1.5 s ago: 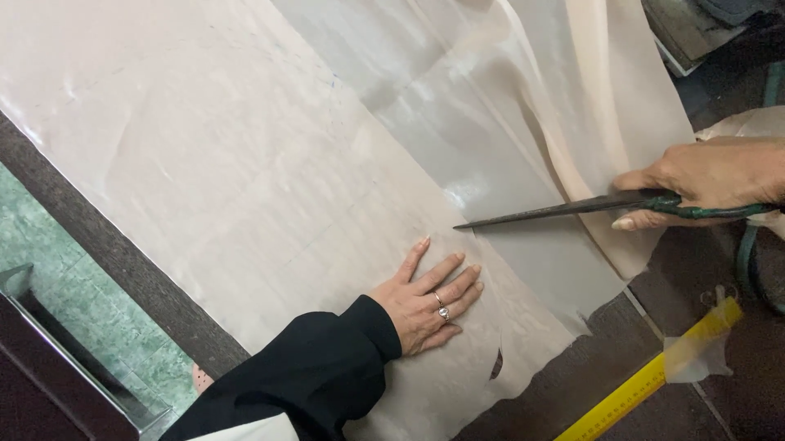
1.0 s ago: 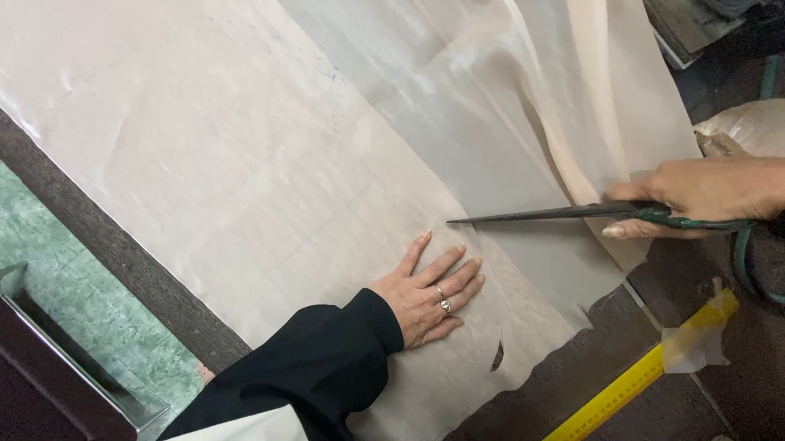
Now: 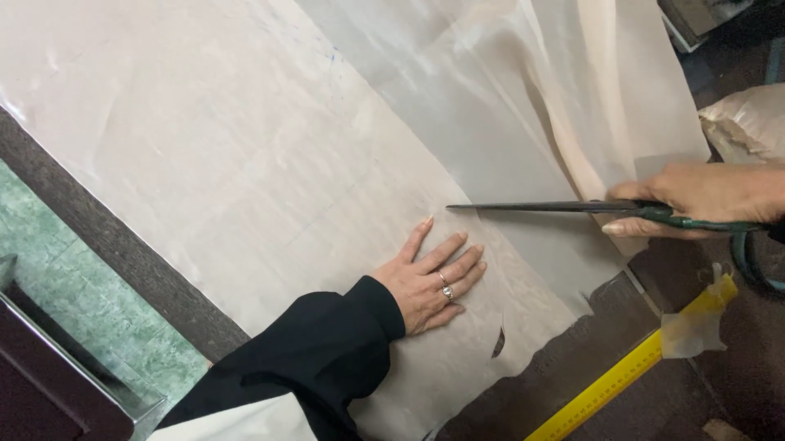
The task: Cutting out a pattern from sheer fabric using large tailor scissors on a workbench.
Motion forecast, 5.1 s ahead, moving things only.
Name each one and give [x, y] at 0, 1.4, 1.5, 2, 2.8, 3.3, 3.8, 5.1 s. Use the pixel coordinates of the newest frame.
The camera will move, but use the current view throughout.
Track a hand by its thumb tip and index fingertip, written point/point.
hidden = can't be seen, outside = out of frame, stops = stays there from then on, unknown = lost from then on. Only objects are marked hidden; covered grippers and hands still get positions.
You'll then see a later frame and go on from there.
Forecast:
large green-handled tailor scissors: [605, 207] [595, 231] [595, 233] [578, 242] [557, 253] [550, 257] [548, 267] [522, 271]
left hand: [465, 312]/[487, 264] [463, 310]/[485, 264] [463, 312]/[486, 265] [465, 312]/[486, 265] [464, 312]/[485, 266] [462, 312]/[482, 266] [371, 268]/[392, 220] [370, 264]/[392, 217]
right hand: [611, 236]/[606, 214] [595, 259]/[619, 256] [594, 262]/[614, 263] [575, 273]/[606, 269] [553, 279]/[592, 281] [549, 285]/[583, 288] [546, 294]/[582, 299] [516, 298]/[545, 308]

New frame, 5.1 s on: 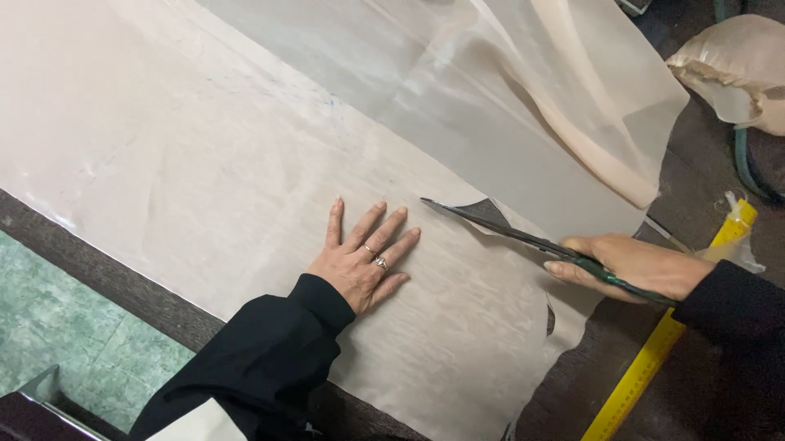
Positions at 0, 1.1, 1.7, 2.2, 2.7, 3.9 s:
large green-handled tailor scissors: [549, 247] [522, 253] [522, 262] [494, 257] [490, 259] [462, 250]
left hand: [409, 278]/[419, 229] [409, 275]/[417, 229] [409, 274]/[416, 227] [408, 275]/[414, 225] [381, 260]/[387, 208] [340, 209]/[351, 161]
right hand: [552, 274]/[582, 276] [518, 277]/[550, 282] [521, 286]/[537, 293] [487, 283]/[526, 291] [484, 282]/[519, 297] [454, 276]/[471, 284]

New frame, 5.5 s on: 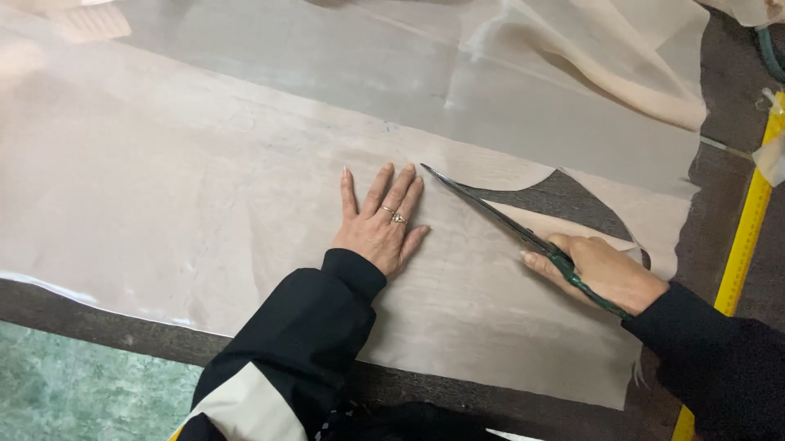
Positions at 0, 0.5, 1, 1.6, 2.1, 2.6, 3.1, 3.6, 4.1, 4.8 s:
large green-handled tailor scissors: [529, 238] [512, 239] [506, 242] [494, 239] [485, 239] [476, 238] [467, 241] [453, 240] [446, 237] [467, 239]
left hand: [430, 227]/[420, 178] [428, 226]/[417, 175] [418, 220]/[410, 166] [395, 194]/[398, 146] [394, 192]/[393, 143] stops
right hand: [525, 261]/[537, 264] [505, 259]/[540, 278] [503, 257]/[533, 287] [491, 254]/[514, 284] [480, 253]/[503, 287] [471, 251]/[493, 287] [461, 257]/[481, 292] [444, 255]/[459, 296] [434, 249]/[448, 294] [460, 254]/[466, 284]

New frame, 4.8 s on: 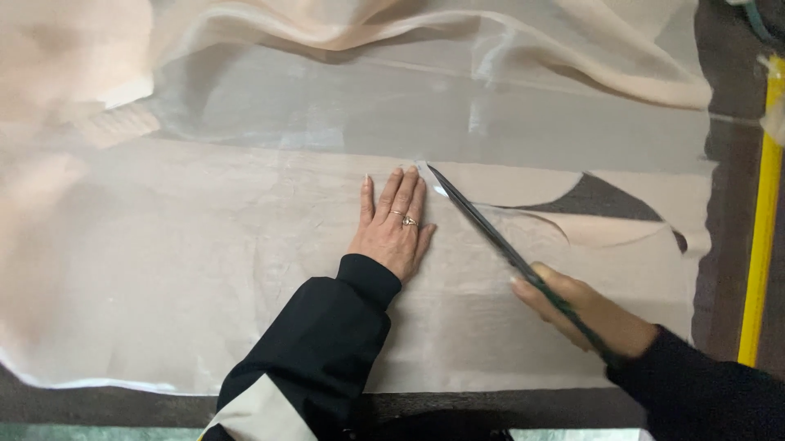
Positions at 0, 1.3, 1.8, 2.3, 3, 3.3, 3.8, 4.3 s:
large green-handled tailor scissors: [518, 261] [522, 127] [520, 125] [521, 126] [503, 130] [503, 130] [502, 126] [483, 132]
left hand: [435, 228]/[424, 180] [462, 237]/[442, 195] stops
right hand: [516, 278]/[525, 304] [542, 143]/[560, 138] [541, 141]/[556, 136] [541, 142]/[556, 137] [523, 148]/[540, 140] [523, 146]/[540, 141] [523, 142]/[531, 143] [501, 149]/[524, 134]

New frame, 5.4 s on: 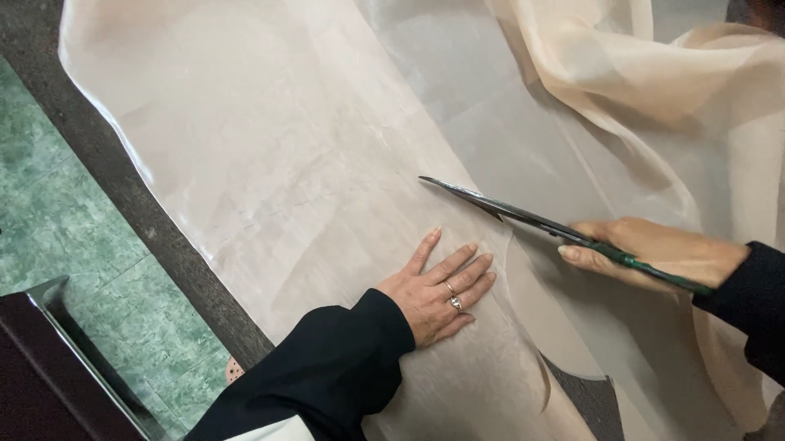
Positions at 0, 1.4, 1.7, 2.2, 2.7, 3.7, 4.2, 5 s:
large green-handled tailor scissors: [565, 233] [544, 201] [543, 193] [523, 179] [525, 175] [499, 155] [476, 152] [449, 150]
left hand: [476, 322]/[496, 274] [389, 277]/[385, 228] [391, 277]/[384, 228] [389, 277]/[382, 229] stops
right hand: [564, 259]/[588, 267] [548, 228]/[575, 234] [548, 218]/[575, 226] [528, 204]/[559, 211] [531, 199]/[565, 206] [510, 178]/[541, 177] [484, 175]/[519, 166] [460, 172]/[498, 158]

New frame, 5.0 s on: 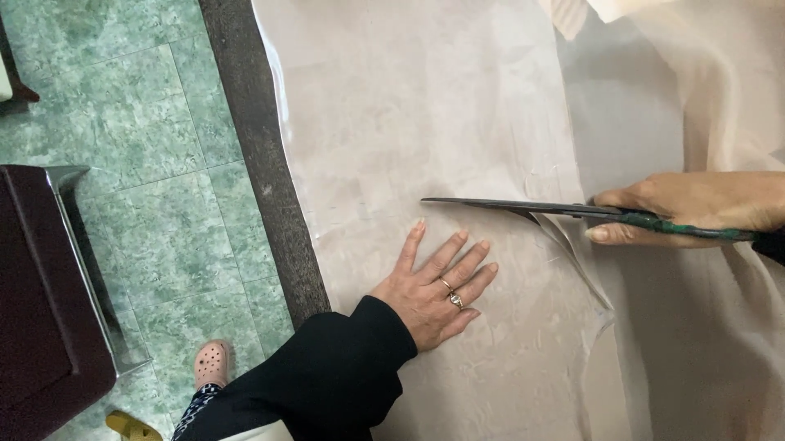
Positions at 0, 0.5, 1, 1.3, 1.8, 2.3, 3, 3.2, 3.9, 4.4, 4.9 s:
large green-handled tailor scissors: [587, 212] [561, 199] [557, 197] [523, 193] [519, 189] [483, 189] [457, 187] [455, 187] [435, 186] [434, 187] [414, 193]
left hand: [481, 315]/[496, 267] [479, 315]/[495, 264] [477, 316]/[490, 267] [478, 317]/[490, 266] [477, 318]/[491, 266] [475, 317]/[488, 266] [474, 315]/[487, 265] [474, 314]/[486, 264] [473, 315]/[484, 266] [473, 316]/[485, 266] [464, 306]/[473, 272]
right hand: [594, 238]/[636, 239] [568, 226]/[600, 228] [562, 224]/[609, 220] [524, 222]/[572, 220] [523, 218]/[568, 218] [485, 218]/[537, 215] [455, 218]/[516, 208] [454, 216]/[509, 212] [435, 216]/[493, 200] [434, 216]/[487, 202] [459, 223]/[481, 204]

